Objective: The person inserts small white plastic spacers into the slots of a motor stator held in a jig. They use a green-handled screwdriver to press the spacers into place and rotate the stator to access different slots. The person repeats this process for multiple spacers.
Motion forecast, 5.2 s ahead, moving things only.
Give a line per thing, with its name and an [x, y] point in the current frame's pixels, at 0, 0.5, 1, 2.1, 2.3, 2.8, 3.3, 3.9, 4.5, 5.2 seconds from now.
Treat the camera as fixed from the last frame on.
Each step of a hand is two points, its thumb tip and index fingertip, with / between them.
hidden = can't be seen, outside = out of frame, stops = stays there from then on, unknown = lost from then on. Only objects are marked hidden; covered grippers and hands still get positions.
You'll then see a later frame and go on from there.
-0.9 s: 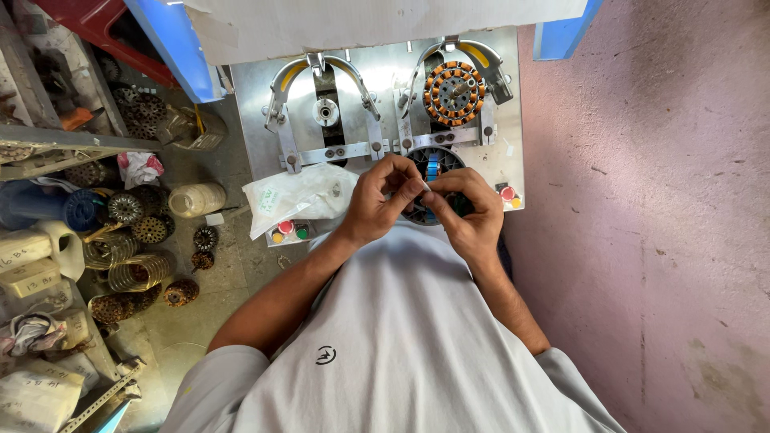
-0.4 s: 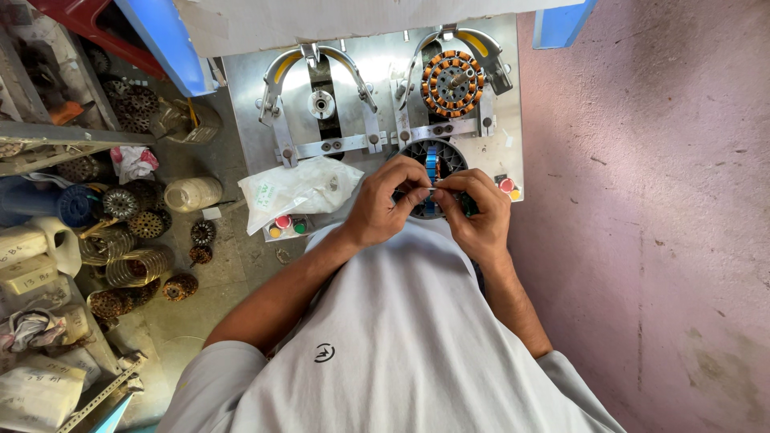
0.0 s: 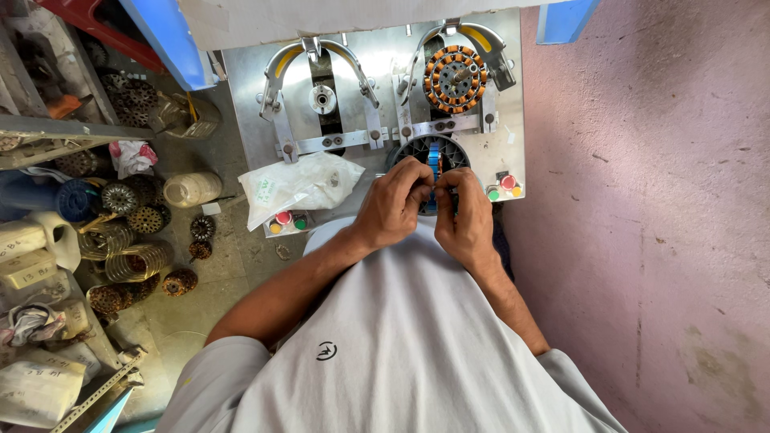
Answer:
blue stator with copper windings and shaft: [433, 173] [433, 173] [433, 173] [438, 181] [438, 180] [438, 183] [433, 179] [432, 174] [438, 184] [447, 184]
green-handled screwdriver: hidden [473, 201] [470, 207] [474, 212] [467, 215] [474, 192] [479, 181] [471, 181] [510, 198] [480, 212]
left hand: [423, 188]/[427, 181] [437, 191]/[438, 180] [436, 187]/[435, 179] [439, 193]/[447, 170] [439, 194]/[449, 170] [438, 188]/[448, 169] [435, 220]/[449, 163] [439, 220]/[446, 147] [445, 212]/[454, 168] [444, 188]/[450, 171]
right hand: [443, 188]/[445, 182] [449, 186]/[453, 183] [443, 185]/[450, 182] [451, 191]/[458, 189] [449, 192]/[454, 189] [450, 194]/[453, 186] [448, 192]/[454, 186] [450, 189]/[454, 177] [509, 190]/[537, 187] [469, 205]/[500, 220]

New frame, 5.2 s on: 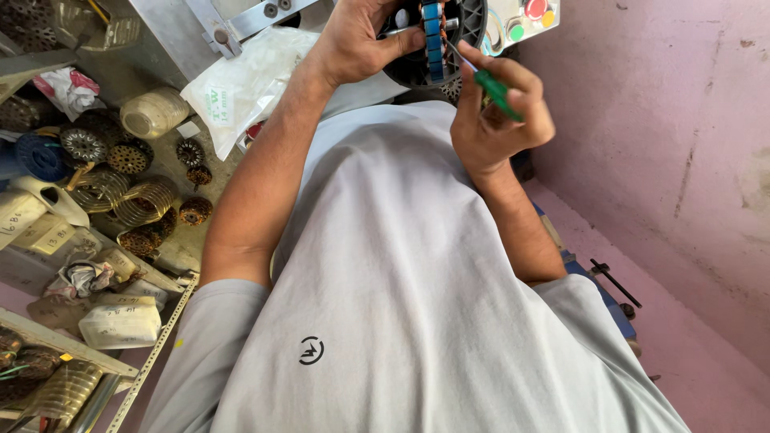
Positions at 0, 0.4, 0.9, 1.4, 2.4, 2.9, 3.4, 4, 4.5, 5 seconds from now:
blue stator with copper windings and shaft: [433, 36] [440, 44] [431, 48] [424, 44] [417, 34] stops
green-handled screwdriver: [485, 79] [492, 63] [502, 28] [502, 8] [612, 39] [561, 38] [542, 42] [504, 75] [472, 104] [464, 91]
small white plastic spacer: hidden hidden hidden hidden hidden hidden hidden [404, 91] [413, 97] [419, 83]
left hand: [430, 43]/[434, 12] [434, 45]/[445, 3] [428, 48]/[444, 6] [426, 51]/[437, 11] [313, 45]/[307, 46] [295, 68]/[291, 58] [287, 56]/[279, 60] [402, 104]/[394, 71] [406, 104]/[400, 95] [411, 92]/[408, 80]
right hand: [468, 68]/[514, 90] [473, 52]/[500, 67] [470, 21]/outside [468, 12]/outside [576, 16]/[678, 23] [523, 33]/[604, 3] [521, 31]/[574, 1] [411, 99]/[414, 81] [421, 99]/[426, 85] [428, 81]/[435, 69]

